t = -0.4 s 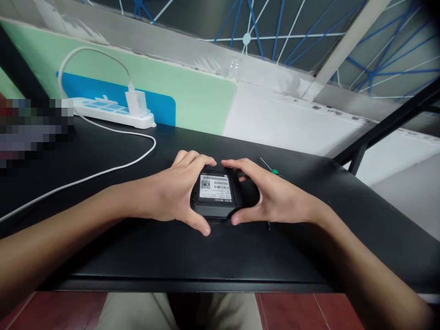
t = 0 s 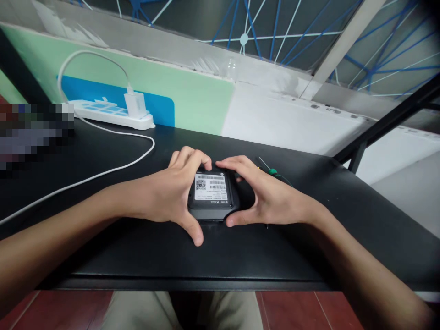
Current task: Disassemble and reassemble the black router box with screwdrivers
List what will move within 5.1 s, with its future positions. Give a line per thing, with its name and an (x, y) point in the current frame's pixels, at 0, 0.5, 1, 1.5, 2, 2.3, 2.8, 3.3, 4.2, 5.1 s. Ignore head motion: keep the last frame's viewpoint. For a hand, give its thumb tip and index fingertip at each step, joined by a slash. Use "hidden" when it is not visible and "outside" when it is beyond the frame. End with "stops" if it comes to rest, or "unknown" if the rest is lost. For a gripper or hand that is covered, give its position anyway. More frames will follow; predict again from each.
black router cover with label and inner metal plate: (211, 192) (212, 188) (214, 184) (215, 184) (232, 161) (238, 155) (230, 163) (226, 167) (230, 162) (233, 160)
router base with green circuit board: (212, 216) (213, 213) (218, 212) (218, 212) (218, 212) (212, 194) (175, 198) (145, 215) stops
left hand: (206, 247)/(209, 174) (210, 229)/(216, 164) (213, 214)/(210, 153) (214, 214)/(210, 156) (219, 196)/(200, 132) (220, 222)/(211, 162) (167, 233)/(181, 161) (208, 200)/(213, 141) (224, 191)/(243, 133) (234, 195)/(241, 131)
right hand: (226, 228)/(214, 165) (227, 225)/(218, 156) (224, 224)/(218, 153) (223, 218)/(220, 149) (234, 190)/(247, 133) (240, 182)/(255, 131) (234, 189)/(245, 136) (230, 195)/(239, 137) (226, 205)/(256, 122) (219, 206)/(246, 126)

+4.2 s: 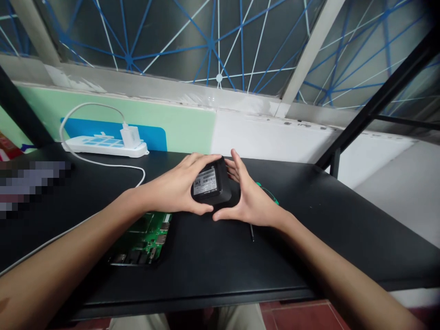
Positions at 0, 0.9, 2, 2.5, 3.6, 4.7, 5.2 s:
black router cover with label and inner metal plate: (213, 183) (214, 182) (213, 181) (212, 182) (211, 192) (219, 223) (218, 220)
black and yellow screwdriver: (251, 227) (251, 227) (251, 227) (251, 227) (251, 227) (248, 201) (247, 198)
left hand: (211, 210)/(222, 158) (217, 214)/(217, 158) (210, 205)/(206, 162) (207, 206)/(203, 166) (200, 219)/(214, 172) (209, 258)/(219, 203) (211, 259)/(219, 194)
right hand: (213, 223)/(233, 147) (207, 224)/(225, 151) (211, 213)/(228, 156) (213, 210)/(229, 157) (217, 219)/(220, 159) (235, 183)/(247, 182) (239, 179)/(242, 176)

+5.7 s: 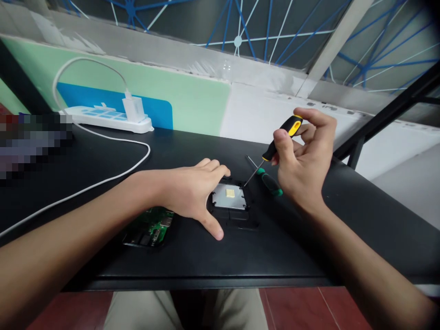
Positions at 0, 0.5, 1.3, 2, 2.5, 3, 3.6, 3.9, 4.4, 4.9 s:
left hand: (223, 240)/(229, 177) (217, 231)/(229, 176) (222, 237)/(231, 176) (224, 239)/(231, 179) (222, 238)/(231, 181) (223, 239)/(231, 183) stops
right hand: (276, 130)/(290, 114) (276, 135)/(294, 112) (273, 135)/(293, 111) (281, 131)/(290, 117) (277, 129)/(289, 117) (290, 130)/(287, 117) (267, 138)/(286, 120) (285, 133)/(285, 105) (269, 135)/(288, 119) (278, 135)/(285, 115)

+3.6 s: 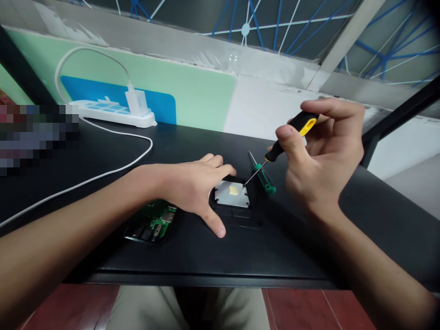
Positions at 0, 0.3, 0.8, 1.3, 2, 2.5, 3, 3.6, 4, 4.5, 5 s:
left hand: (228, 239)/(234, 179) (228, 240)/(234, 180) (227, 239)/(234, 178) (227, 238)/(234, 178) (227, 238)/(234, 179) (224, 234)/(235, 180) (223, 232)/(234, 180) (222, 230)/(235, 180) (221, 230)/(234, 180) (227, 237)/(234, 180) (226, 238)/(234, 178)
right hand: (276, 130)/(298, 110) (296, 124)/(297, 93) (278, 127)/(300, 109) (288, 126)/(297, 105) (283, 127)/(298, 108) (308, 120)/(302, 103) (306, 125)/(306, 99) (286, 131)/(305, 100) (291, 127)/(301, 100) (302, 125)/(306, 90) (287, 125)/(300, 102)

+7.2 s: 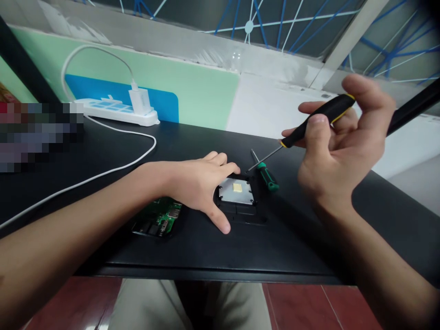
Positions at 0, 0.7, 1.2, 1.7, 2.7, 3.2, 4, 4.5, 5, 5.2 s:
black and yellow screwdriver: (301, 132) (285, 134) (278, 138) (287, 135) (281, 153) (279, 151) (301, 144) (284, 153) (284, 152) (290, 146)
left hand: (231, 234)/(239, 176) (235, 241)/(238, 182) (234, 232)/(242, 172) (231, 212)/(237, 167) (236, 216)/(241, 178) (236, 216)/(241, 180) (236, 207)/(243, 179) stops
right hand: (309, 120)/(341, 80) (293, 132)/(318, 106) (288, 129)/(297, 119) (299, 124)/(308, 114) (280, 138)/(286, 119) (276, 139)/(285, 117) (284, 142)/(304, 112) (274, 147)/(286, 124) (267, 145)/(288, 118) (284, 146)/(295, 114)

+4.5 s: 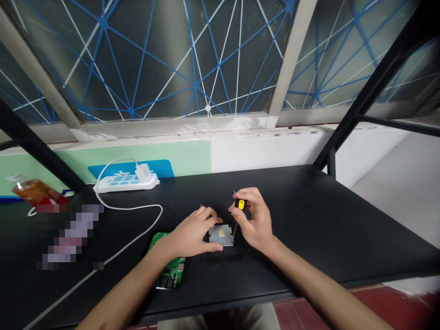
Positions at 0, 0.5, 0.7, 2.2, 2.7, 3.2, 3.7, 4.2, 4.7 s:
right hand: (233, 209)/(234, 197) (230, 206)/(235, 193) (237, 210)/(235, 194) (245, 213)/(238, 203) (242, 212)/(238, 199) (246, 212)/(237, 199) (240, 212)/(238, 200) (228, 221)/(236, 207) (238, 225)/(239, 204)

